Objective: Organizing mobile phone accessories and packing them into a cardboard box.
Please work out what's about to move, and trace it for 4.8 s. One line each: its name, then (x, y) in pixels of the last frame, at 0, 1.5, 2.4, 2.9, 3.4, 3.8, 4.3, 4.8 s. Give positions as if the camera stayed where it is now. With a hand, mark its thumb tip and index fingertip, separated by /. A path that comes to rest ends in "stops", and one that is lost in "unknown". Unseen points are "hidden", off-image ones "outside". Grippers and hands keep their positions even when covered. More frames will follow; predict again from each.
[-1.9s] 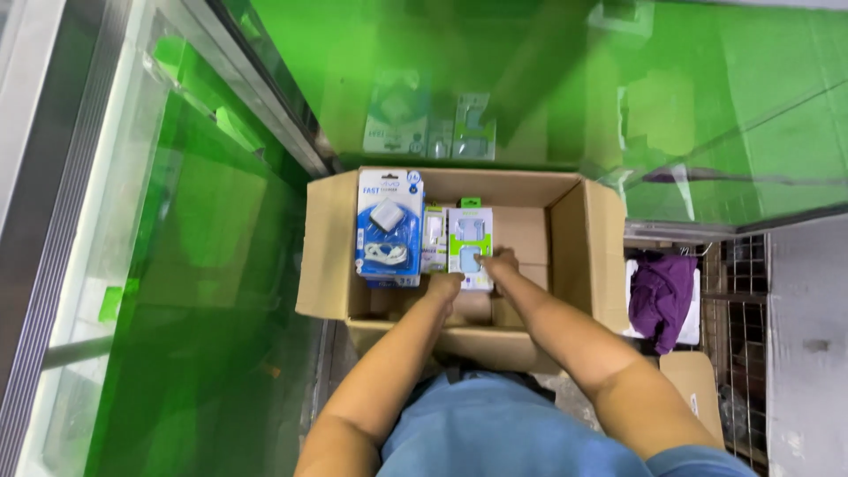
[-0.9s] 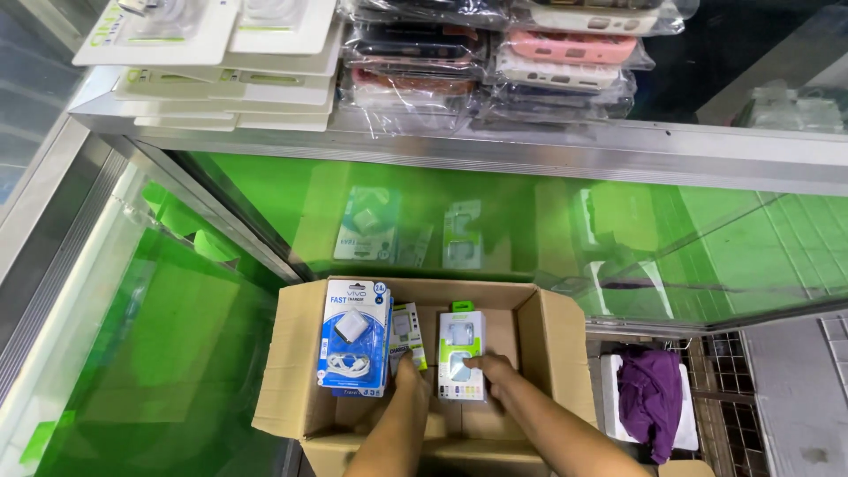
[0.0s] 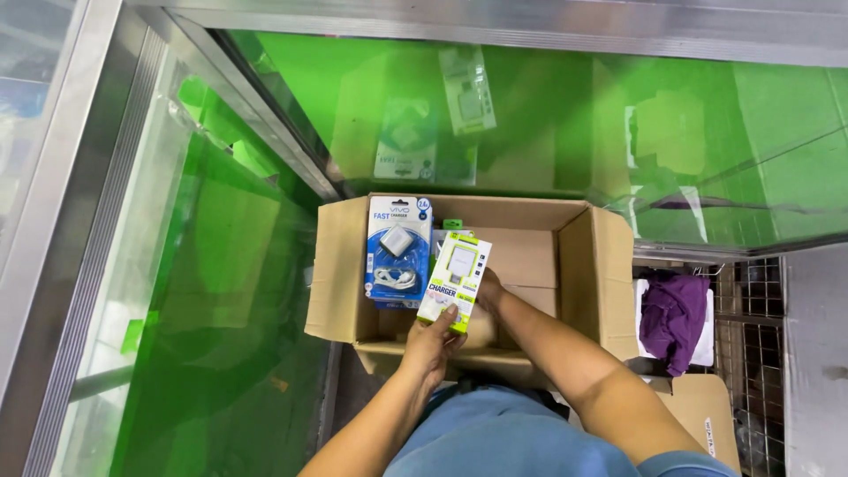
white and lime charger box: (454, 281) (430, 254) (465, 285) stops
white and green cable package card: outside outside outside (448, 97) (493, 262) (503, 299) (532, 279) (545, 250)
coiled white cable: hidden outside outside (436, 76) (482, 252) (483, 283) (504, 264) (512, 238)
clear plastic blister cover: hidden outside outside (437, 81) (484, 252) (486, 283) (502, 266) hidden
small round green tag: hidden outside outside outside (494, 172) hidden hidden hidden
left hand: (454, 309)/(450, 304) (419, 290)/(420, 284) outside (422, 196)/(456, 173) (466, 272)/(460, 222) (482, 225)/(485, 203) (468, 241)/(495, 250) (520, 283)/(534, 272)
right hand: (457, 267)/(450, 266) (448, 240)/(467, 234) (504, 274)/(511, 267) (512, 262)/(506, 246) (500, 283)/(496, 257) (496, 315)/(497, 275) (523, 298)/(533, 260) (515, 291)/(539, 256)

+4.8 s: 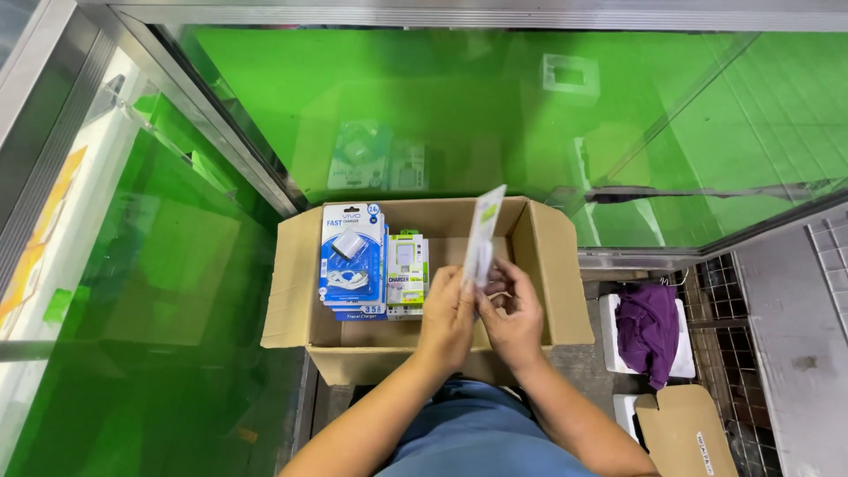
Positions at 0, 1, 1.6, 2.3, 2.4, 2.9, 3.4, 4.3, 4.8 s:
white and green cable package card: (482, 241) (546, 254) (527, 260) (448, 258) (447, 258) (451, 253) (426, 259) (412, 256) (378, 235)
coiled white cable: (485, 260) hidden hidden (457, 264) (458, 266) (476, 266) (459, 271) (448, 267) (468, 284)
left hand: (469, 280)/(484, 270) (485, 296)/(486, 289) (508, 312)/(530, 272) (410, 255)/(416, 243) (412, 257)/(414, 243) (423, 253)/(437, 241) (402, 246)/(412, 233) (385, 233)/(399, 218) (391, 237)/(386, 221)
right hand: (473, 294)/(493, 259) (558, 265)/(559, 252) (550, 268)/(545, 257) (490, 291)/(515, 249) (490, 292)/(516, 248) (487, 293)/(505, 260) (469, 303)/(484, 271) (458, 304)/(474, 274) (479, 307)/(484, 279)

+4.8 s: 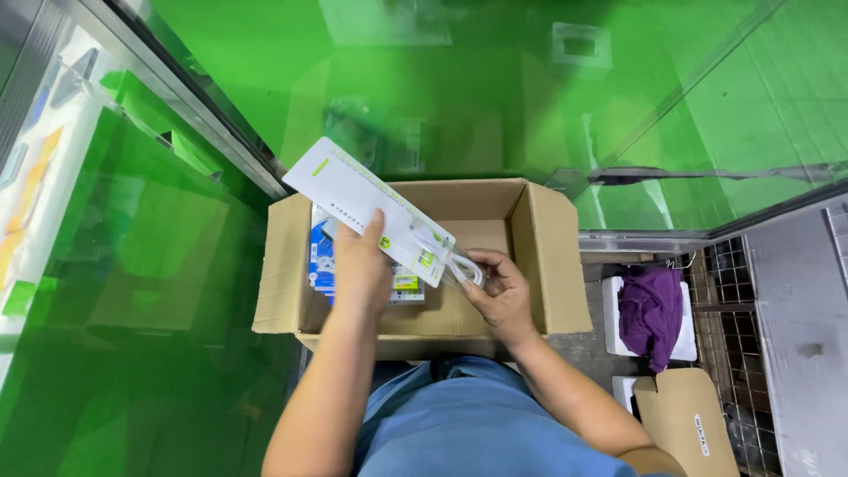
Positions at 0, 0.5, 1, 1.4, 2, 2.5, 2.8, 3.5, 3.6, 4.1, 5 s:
white and green cable package card: (370, 211) (345, 219) (379, 235) (358, 248) (380, 242) (355, 232) (361, 205) (304, 178) (296, 176) (305, 186) (314, 190)
coiled white cable: (450, 260) (446, 286) (446, 286) (428, 282) (325, 206) (247, 209) (256, 191) (290, 264) (293, 268) (285, 274) (289, 278)
clear plastic blister cover: (444, 256) (451, 237) (383, 238) (356, 247) (381, 242) (355, 232) (365, 205) (393, 287) (394, 288) stops
left hand: (372, 211)/(368, 193) (343, 223)/(286, 205) (377, 237)/(390, 242) (344, 245)/(358, 246) (363, 231)/(381, 236) (350, 224)/(370, 224) (364, 224)/(371, 210) (290, 197)/(283, 160) (281, 196)/(277, 159) (289, 206)/(286, 169) (299, 211)/(292, 171)
right hand: (465, 284)/(471, 255) (486, 255)/(473, 252) (435, 254)/(429, 272) (458, 311)/(459, 297) (391, 251)/(406, 235) (355, 264)/(354, 235) (376, 259)/(382, 218) (400, 300)/(405, 269) (402, 304)/(405, 272) stops

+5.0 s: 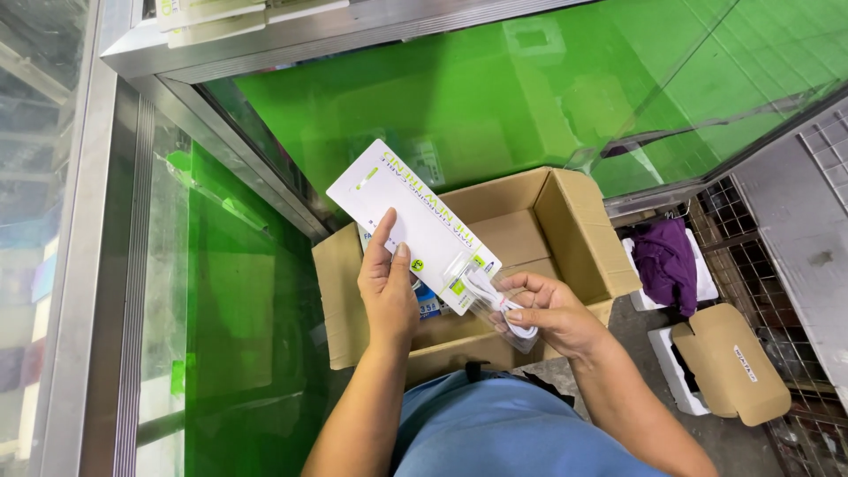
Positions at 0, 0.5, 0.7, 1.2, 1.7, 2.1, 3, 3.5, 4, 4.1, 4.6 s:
white and green cable package card: (413, 225) (392, 239) (418, 248) (398, 255) (451, 264) (468, 245) (403, 306) (413, 285) (447, 287) (453, 289) (461, 294)
coiled white cable: (501, 303) (482, 309) (480, 301) (471, 293) (455, 263) (459, 242) (408, 301) (417, 287) (448, 291) (455, 293) (462, 302)
clear plastic blister cover: (497, 305) (479, 312) (475, 307) (464, 293) (450, 261) (459, 243) (406, 309) (415, 291) (447, 296) (454, 297) (461, 304)
small round green tag: (462, 234) (462, 234) (462, 234) (462, 234) (462, 234) hidden hidden hidden (463, 194) stops
left hand: (404, 248)/(388, 212) (392, 248)/(410, 202) (407, 246)/(436, 218) (380, 249)/(413, 222) (450, 262)/(469, 232) (410, 254)/(354, 238) (419, 298)/(398, 284) (427, 285)/(406, 266) (460, 300)/(442, 269) (467, 305)/(449, 274) (473, 315)/(459, 281)
right hand: (514, 314)/(500, 286) (497, 320)/(483, 289) (496, 316)/(484, 284) (513, 321)/(489, 280) (490, 295)/(491, 281) (507, 257)/(505, 251) (460, 235)/(452, 228) (468, 238)/(466, 237) (470, 187)/(464, 180) (471, 188)/(468, 184) (471, 195)/(473, 191)

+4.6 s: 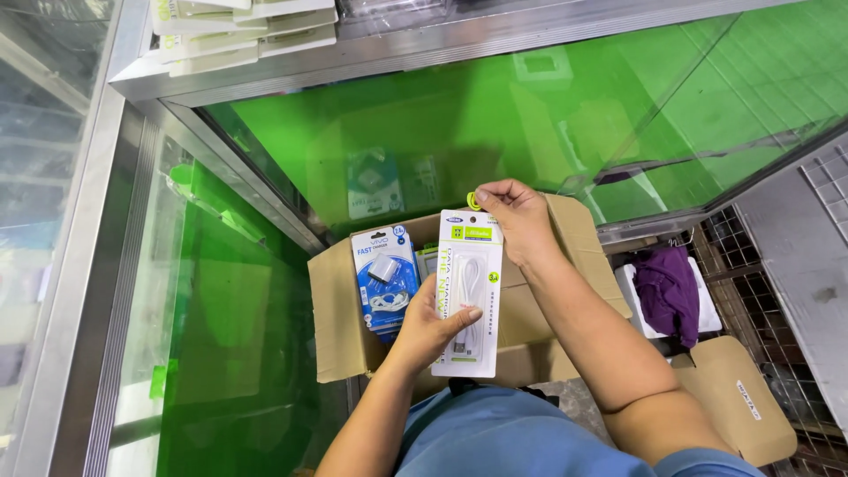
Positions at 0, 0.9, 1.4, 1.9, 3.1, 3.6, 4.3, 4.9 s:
white and green cable package card: (468, 293) (451, 295) (497, 279) (481, 288) (484, 282) stops
coiled white cable: (469, 299) (455, 301) (499, 285) (482, 295) (485, 284) stops
clear plastic blister cover: (468, 302) (454, 304) (499, 285) (482, 295) (485, 284) stops
small round green tag: (474, 200) (438, 225) (485, 240) (465, 251) hidden hidden hidden hidden
white and green Type-C cable package card: hidden hidden hidden hidden outside outside (398, 193) (442, 323)
coiled white Type-C cable: hidden hidden hidden hidden outside (362, 43) (409, 220) (441, 333)
clear plastic blister tray: hidden hidden hidden hidden hidden hidden (406, 216) (441, 332)
left hand: (479, 311)/(466, 279) (463, 306)/(445, 280) (429, 317)/(418, 303) (414, 333)/(409, 322) (321, 134)/(318, 114) (331, 143)/(334, 126) (409, 233)/(427, 165) (437, 328)/(462, 306)
right hand: (480, 197)/(482, 193) (471, 261)/(464, 244) (503, 270)/(500, 266) (483, 272)/(486, 262) outside outside (450, 274)/(452, 265) (481, 225)/(479, 218)

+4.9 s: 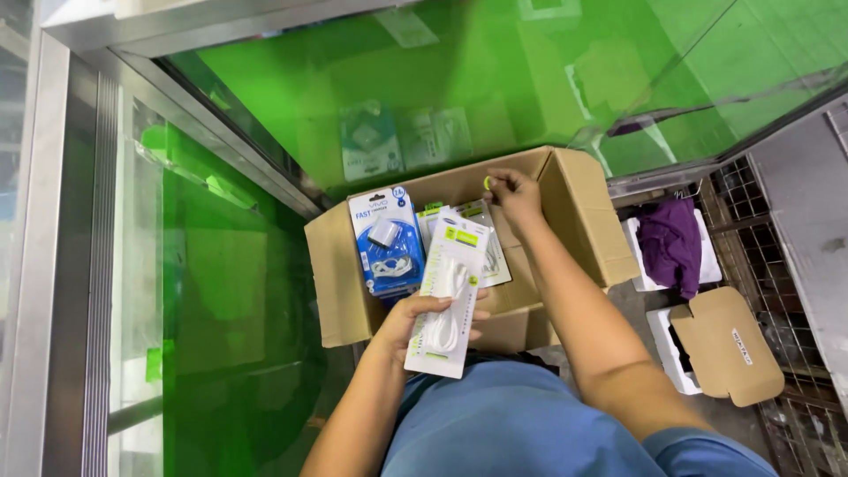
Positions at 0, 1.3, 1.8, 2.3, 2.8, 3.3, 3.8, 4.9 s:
white and green Type-C cable package card: (448, 294) (442, 225) (462, 267) (462, 262) (452, 245) (463, 266) (468, 267) (429, 329)
coiled white Type-C cable: (447, 305) (449, 224) (539, 192) (460, 227) (466, 228) (483, 234) (466, 237) (491, 251)
clear plastic blister tray: (447, 303) (449, 224) (539, 190) (463, 221) (469, 222) (452, 221) (469, 226) (481, 251)
left hand: (443, 301)/(468, 275) (461, 243)/(441, 215) (461, 271)/(437, 229) (466, 261)/(462, 242) (470, 268)/(456, 243) (453, 260)/(461, 247) (473, 271)/(468, 256) (429, 298)/(439, 314)
right hand: (488, 185)/(486, 177) (455, 242)/(455, 217) (574, 182)/(539, 170) (470, 238)/(490, 212) (471, 248)/(474, 242) (491, 247)/(496, 245) (474, 251)/(482, 245) (522, 279)/(515, 269)

